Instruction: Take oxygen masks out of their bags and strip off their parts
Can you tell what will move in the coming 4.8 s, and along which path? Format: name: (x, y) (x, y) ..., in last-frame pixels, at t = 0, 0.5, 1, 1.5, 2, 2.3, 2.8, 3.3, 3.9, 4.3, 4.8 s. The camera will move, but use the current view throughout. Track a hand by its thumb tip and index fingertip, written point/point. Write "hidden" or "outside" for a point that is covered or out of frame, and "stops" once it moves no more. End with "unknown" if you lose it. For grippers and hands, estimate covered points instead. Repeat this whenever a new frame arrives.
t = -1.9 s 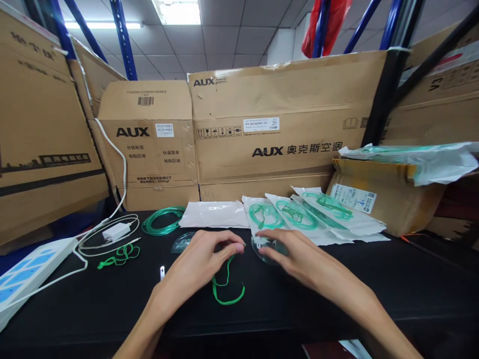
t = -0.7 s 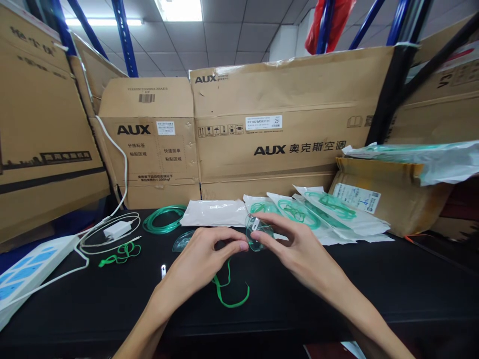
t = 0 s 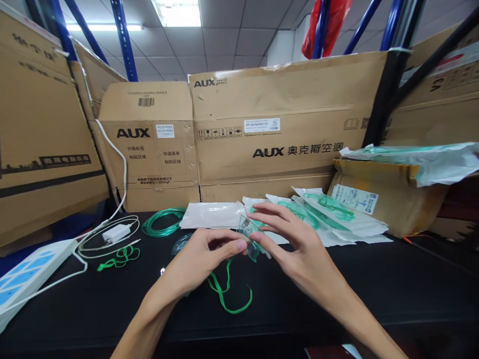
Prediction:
clear green oxygen mask: (252, 237) (249, 237) (249, 233) (246, 231) (252, 245) (261, 257) (262, 260) (256, 245) (255, 236) stops
green elastic strap: (226, 294) (222, 291) (220, 293) (232, 287) (239, 283) (238, 281) (237, 279) (238, 271) (233, 255) (230, 257) (228, 260)
left hand: (249, 241)/(251, 252) (249, 236)/(254, 244) (249, 234)/(256, 242) (245, 232)/(248, 243) (248, 242)/(249, 253) (239, 249)/(241, 260) (241, 256)/(245, 262) (249, 261)/(254, 265) (230, 229)/(233, 230) stops
right hand: (253, 232)/(245, 217) (252, 237)/(245, 240) (261, 229)/(254, 236) (282, 215)/(280, 218) (245, 247)/(241, 226) (254, 270)/(262, 266) (254, 274)/(261, 266) (249, 259)/(250, 245) (245, 249)/(251, 227) (243, 257)/(247, 227) (244, 257)/(246, 228)

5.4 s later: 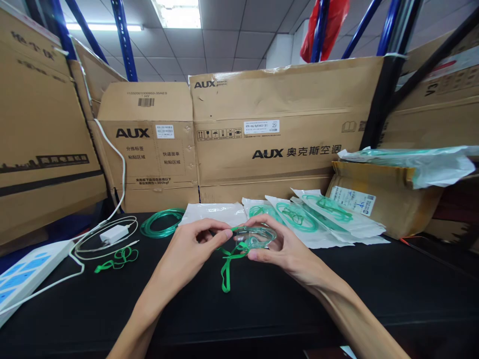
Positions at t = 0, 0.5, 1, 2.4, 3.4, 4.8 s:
clear green oxygen mask: (255, 238) (252, 241) (249, 249) (244, 245) (233, 246) (251, 225)
green elastic strap: (228, 261) (226, 262) (226, 263) (233, 236) (233, 231) (233, 238)
left hand: (232, 230)/(233, 234) (232, 233)/(235, 237) (235, 232)/(235, 239) (236, 236)/(238, 231) (229, 237)/(231, 232) (233, 221)/(229, 231)
right hand: (246, 255)/(247, 228) (242, 261)/(248, 226) (253, 241)/(247, 235) (260, 222)/(260, 227) (292, 200)/(291, 205) (252, 224)/(258, 212)

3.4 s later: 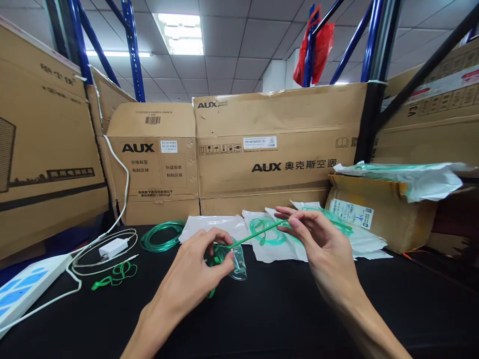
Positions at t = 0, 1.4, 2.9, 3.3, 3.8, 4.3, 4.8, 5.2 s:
clear green oxygen mask: (234, 261) (252, 239) (266, 293) (267, 295) (267, 296) (268, 296) (281, 304) (314, 334)
green elastic strap: (234, 245) (234, 252) (227, 299) (227, 299) (227, 299) (227, 299) (240, 307) (277, 358)
coiled green oxygen tubing: (162, 235) (162, 235) (162, 235) (164, 234) (166, 234) (158, 213) (216, 229) (240, 305)
left hand: (230, 251)/(232, 246) (234, 235)/(230, 245) (168, 249)/(162, 248) (163, 235)/(162, 235) (169, 250)/(161, 249) (158, 208)/(153, 210) (199, 227)/(195, 223) (219, 316)/(229, 307)
right hand: (290, 215)/(289, 220) (253, 239)/(258, 227) (263, 304)/(254, 278) (263, 307)/(254, 281) (263, 308)/(255, 279) (262, 308)/(254, 279) (278, 320)/(267, 287) (317, 352)/(296, 310)

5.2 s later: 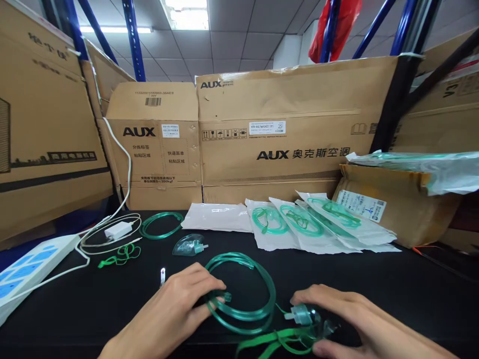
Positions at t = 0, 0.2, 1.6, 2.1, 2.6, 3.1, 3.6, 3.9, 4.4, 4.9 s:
clear green oxygen mask: (314, 321) (363, 281) (264, 263) (259, 260) (254, 261) (256, 258) (254, 261) (256, 257) (254, 256) (258, 256)
green elastic strap: (275, 341) (355, 324) (239, 273) (242, 273) (239, 276) (239, 276) (239, 279) (235, 275) (235, 274) (242, 275)
coiled green oxygen tubing: (240, 292) (235, 295) (238, 301) (223, 280) (219, 275) (219, 276) (222, 275) (225, 275) (219, 277) (227, 277)
left hand: (219, 298)/(230, 291) (201, 319)/(221, 289) (228, 273)/(229, 277) (232, 258)/(233, 255) (230, 256)/(236, 255) (231, 254)/(235, 260) (228, 253)/(237, 261) (229, 252)/(238, 261) (230, 247)/(237, 260) (236, 254)/(242, 251)
right hand: (316, 337)/(297, 297) (344, 289)/(331, 260) (246, 271)/(247, 254) (250, 273)/(247, 257) (239, 262)/(239, 263) (240, 262)/(245, 267) (241, 266)/(241, 266) (240, 266)/(238, 255) (239, 260)/(236, 264) (245, 264)/(246, 264)

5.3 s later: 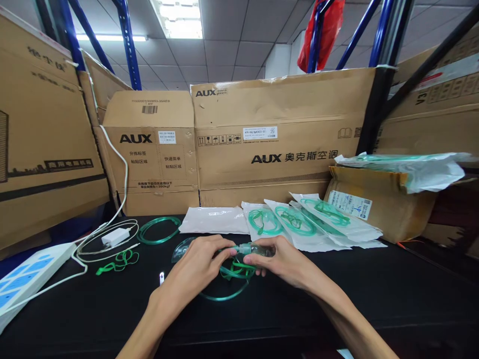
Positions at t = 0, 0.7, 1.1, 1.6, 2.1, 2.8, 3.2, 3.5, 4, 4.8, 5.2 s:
left hand: (234, 248)/(240, 250) (230, 251)/(236, 264) (236, 258)/(238, 275) (236, 257)/(239, 273) (234, 257)/(241, 269) (231, 257)/(240, 270) (229, 257)/(236, 273) (236, 257)/(245, 262) (233, 252)/(239, 257) (229, 251)/(236, 261) (229, 252)/(235, 263)
right hand: (241, 258)/(249, 265) (240, 265)/(241, 259) (246, 269)/(240, 241) (246, 267)/(238, 241) (245, 267)/(239, 244) (245, 268)/(238, 256) (244, 269)/(240, 266) (245, 268)/(243, 259) (244, 259)/(257, 272) (248, 262)/(249, 268) (246, 262)/(243, 258)

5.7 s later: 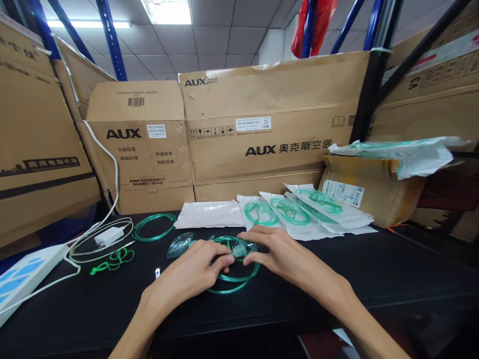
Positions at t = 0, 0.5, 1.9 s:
right hand: (245, 258)/(235, 239) (243, 252)/(233, 236) (237, 264)/(240, 253)

